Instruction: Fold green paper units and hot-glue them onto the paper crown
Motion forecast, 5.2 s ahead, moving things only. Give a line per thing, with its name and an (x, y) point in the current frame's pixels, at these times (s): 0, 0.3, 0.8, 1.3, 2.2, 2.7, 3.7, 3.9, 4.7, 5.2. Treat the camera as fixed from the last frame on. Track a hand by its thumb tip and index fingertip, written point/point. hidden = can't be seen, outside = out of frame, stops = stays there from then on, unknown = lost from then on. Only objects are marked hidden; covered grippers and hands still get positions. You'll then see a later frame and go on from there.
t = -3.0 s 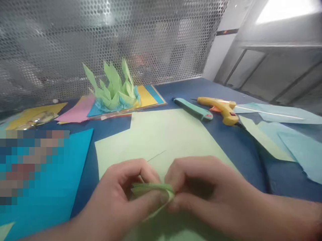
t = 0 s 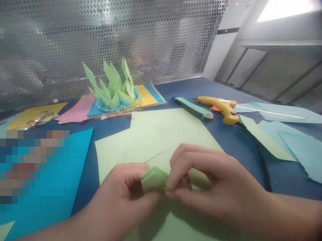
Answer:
small folded green paper unit: (155, 181) (155, 186) (156, 178) (153, 181) (154, 175) (157, 177) (156, 180) (159, 175) (154, 171) (158, 177)
left hand: (165, 195)/(176, 208) (157, 199)/(161, 219) (179, 197)/(190, 210) (162, 193)/(165, 186) (165, 179)/(171, 207) (165, 178)/(171, 209) (169, 192)/(169, 210) (175, 196)/(173, 197) (162, 169)/(168, 162) (160, 176)/(186, 169)
right hand: (169, 185)/(171, 194) (175, 192)/(171, 208) (184, 186)/(161, 205) (176, 197)/(160, 213) (173, 186)/(162, 200) (180, 201)/(170, 213) (190, 189)/(172, 182) (182, 187)/(160, 168) (176, 176)/(160, 171) (174, 177)/(162, 184)

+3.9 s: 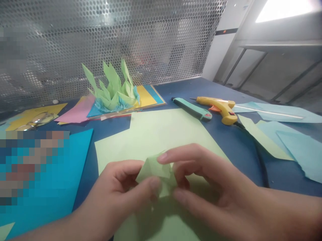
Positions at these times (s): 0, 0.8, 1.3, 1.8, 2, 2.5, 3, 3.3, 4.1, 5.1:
small folded green paper unit: (158, 174) (153, 171) (157, 176) (157, 184) (158, 183) (160, 185) (162, 187) (161, 187) (161, 191) (157, 170)
left hand: (174, 195)/(172, 196) (161, 169)/(167, 162) (159, 176)/(185, 168) (172, 190)/(184, 168) (170, 184)/(185, 168) (178, 193)/(163, 186) (170, 187)/(168, 186) (165, 186)/(161, 192) (174, 195)/(160, 185) (157, 168)/(156, 161)
right hand: (181, 186)/(159, 168) (175, 175)/(159, 170) (173, 176)/(161, 183) (167, 181)/(166, 191) (162, 182)/(166, 187) (165, 181)/(178, 190) (167, 184)/(180, 192) (166, 183)/(176, 187) (161, 188)/(168, 191) (175, 181)/(158, 193)

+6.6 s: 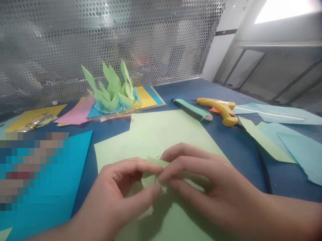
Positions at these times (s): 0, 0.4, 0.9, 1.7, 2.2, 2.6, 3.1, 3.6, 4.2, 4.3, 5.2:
small folded green paper unit: (157, 175) (158, 179) (157, 178) (164, 189) (162, 187) (163, 186) (162, 183) (160, 188) (170, 172) (164, 179) (161, 177)
left hand: (162, 186)/(170, 169) (165, 183)/(173, 169) (171, 193)/(175, 169) (177, 180)/(171, 172) (165, 195)/(163, 189) (171, 207)/(163, 190) (166, 207)/(164, 194) (171, 209)/(160, 198) unknown
right hand: (173, 175)/(162, 188) (175, 183)/(163, 194) (167, 179)/(170, 190) (178, 189)/(173, 193) (176, 184)/(166, 193) (166, 191)/(167, 200) (173, 191)/(172, 201) (175, 194)/(170, 209) (175, 173)/(177, 181) (170, 181)/(175, 180) (168, 177)/(162, 168)

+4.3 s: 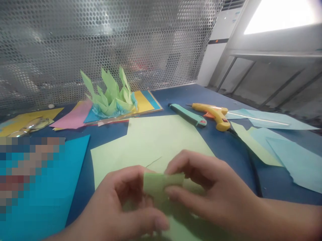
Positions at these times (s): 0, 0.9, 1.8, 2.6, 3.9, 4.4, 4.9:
small folded green paper unit: (160, 185) (157, 182) (156, 187) (154, 187) (158, 193) (159, 196) (158, 203)
left hand: (181, 218)/(165, 194) (165, 178)/(168, 193) (177, 216)/(174, 213) (178, 214)/(169, 218) (178, 204)/(153, 229) (180, 205)/(150, 230) (177, 210)/(153, 234)
right hand: (166, 186)/(170, 185) (164, 182)/(158, 173) (162, 188)/(171, 198) (165, 184)/(172, 188) (159, 185)/(174, 198) (158, 194)/(169, 200) (161, 195)/(174, 209)

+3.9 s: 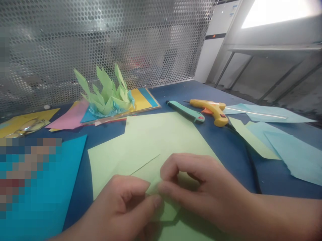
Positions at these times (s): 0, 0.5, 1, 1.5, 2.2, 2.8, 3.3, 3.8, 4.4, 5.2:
small folded green paper unit: (155, 191) (157, 194) (156, 201) (153, 188) (150, 178) (147, 181) (147, 181) (148, 181) (148, 182) (159, 199)
right hand: (156, 183)/(171, 196) (155, 192)/(167, 198) (158, 193)/(172, 207) (159, 189)/(165, 186) (162, 176)/(159, 174) (166, 185)/(164, 201) (167, 198)/(151, 205) (160, 214)/(173, 213) (159, 189)/(176, 203) (164, 200)/(155, 195)

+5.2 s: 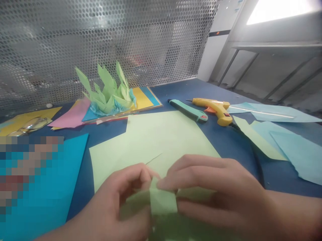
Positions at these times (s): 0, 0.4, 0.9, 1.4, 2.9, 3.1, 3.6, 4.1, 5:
small folded green paper unit: (162, 199) (155, 185) (152, 183) (152, 190) (155, 201) (155, 204) (153, 203) (153, 193) (156, 195)
left hand: (162, 219)/(155, 206) (166, 187)/(153, 161) (169, 201)/(159, 174) (164, 185)/(161, 179) (168, 189)/(163, 187) (164, 185)/(157, 189) (158, 181)/(170, 180) (161, 186)/(173, 171) (165, 201)/(180, 171)
right hand: (167, 201)/(158, 196) (166, 188)/(163, 194) (161, 187)/(167, 190) (154, 196)/(171, 193) (155, 194)/(177, 198) (162, 190)/(168, 188) (162, 193)/(160, 199) (168, 192)/(157, 199) (164, 189)/(165, 200)

